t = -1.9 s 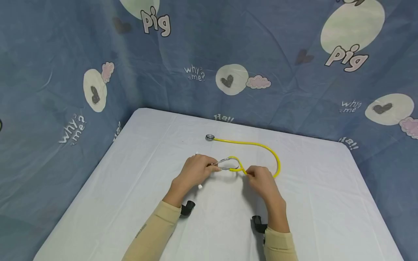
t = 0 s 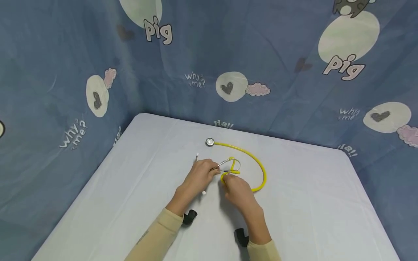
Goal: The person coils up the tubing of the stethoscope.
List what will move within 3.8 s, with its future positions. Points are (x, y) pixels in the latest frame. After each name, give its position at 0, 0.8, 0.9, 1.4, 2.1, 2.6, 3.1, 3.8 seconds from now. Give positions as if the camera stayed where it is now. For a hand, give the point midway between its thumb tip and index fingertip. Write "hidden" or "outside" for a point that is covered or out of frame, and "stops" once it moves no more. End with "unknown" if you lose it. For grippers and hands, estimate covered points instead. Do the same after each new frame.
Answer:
yellow stethoscope: (234, 165) (237, 168) (236, 168) (235, 179) (240, 184) (242, 185) (237, 170) (230, 160)
left hand: (214, 171) (216, 176) (216, 176) (222, 184) (226, 190) (228, 188) (223, 172) (215, 161)
right hand: (219, 186) (221, 182) (221, 180) (228, 177) (234, 174) (239, 173) (234, 173) (219, 177)

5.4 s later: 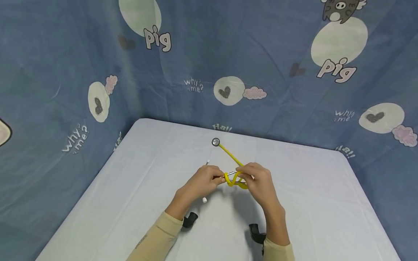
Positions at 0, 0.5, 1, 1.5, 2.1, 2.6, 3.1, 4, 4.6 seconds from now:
yellow stethoscope: (233, 177) (236, 181) (240, 186) (238, 181) (232, 165) (228, 162) (225, 160) (221, 161) (230, 170)
left hand: (219, 180) (223, 186) (228, 190) (227, 184) (221, 168) (216, 163) (212, 162) (208, 163) (217, 174)
right hand: (230, 172) (232, 173) (237, 174) (236, 172) (229, 173) (223, 173) (221, 177) (223, 183) (231, 175)

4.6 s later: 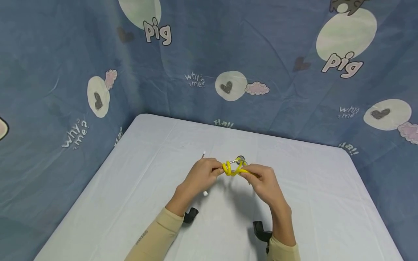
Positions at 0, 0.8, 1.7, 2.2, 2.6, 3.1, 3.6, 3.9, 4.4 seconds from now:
yellow stethoscope: (231, 167) (238, 182) (241, 182) (237, 168) (233, 161) (230, 159) (224, 155) (222, 155) (224, 158)
left hand: (218, 171) (225, 183) (229, 181) (226, 168) (222, 164) (218, 162) (212, 158) stops
right hand: (232, 172) (236, 170) (237, 170) (233, 169) (231, 170) (228, 172) (224, 176) (224, 178) (228, 180)

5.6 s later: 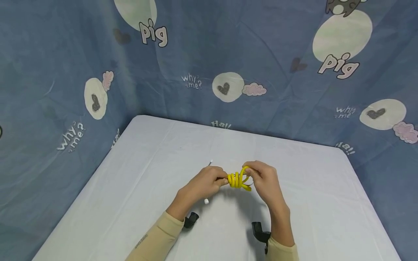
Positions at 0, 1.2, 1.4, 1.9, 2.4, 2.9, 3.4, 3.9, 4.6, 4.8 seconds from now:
yellow stethoscope: (236, 180) (241, 186) (240, 184) (237, 174) (233, 165) (223, 156) (219, 155) (219, 157) (226, 165) (228, 167)
left hand: (222, 182) (229, 186) (228, 184) (225, 175) (220, 167) (210, 160) (205, 159) (206, 162) (212, 169) (214, 169)
right hand: (237, 169) (242, 171) (241, 170) (240, 171) (232, 173) (223, 174) (220, 179) (218, 184) (227, 179) (233, 172)

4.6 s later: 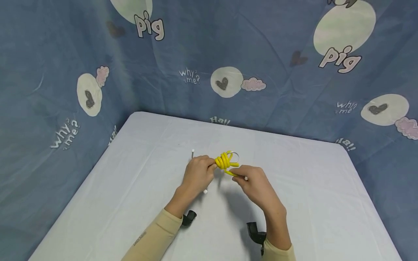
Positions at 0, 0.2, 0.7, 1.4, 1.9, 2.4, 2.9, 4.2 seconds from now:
yellow stethoscope: (224, 162) (226, 164) (230, 167) (231, 166) (233, 166) (235, 169) (235, 170) (230, 169)
left hand: (210, 165) (212, 166) (216, 170) (215, 170) (217, 170) (221, 170) (221, 170) (214, 168)
right hand: (224, 176) (230, 168) (241, 160) (238, 158) (238, 162) (237, 166) (238, 164) (235, 164)

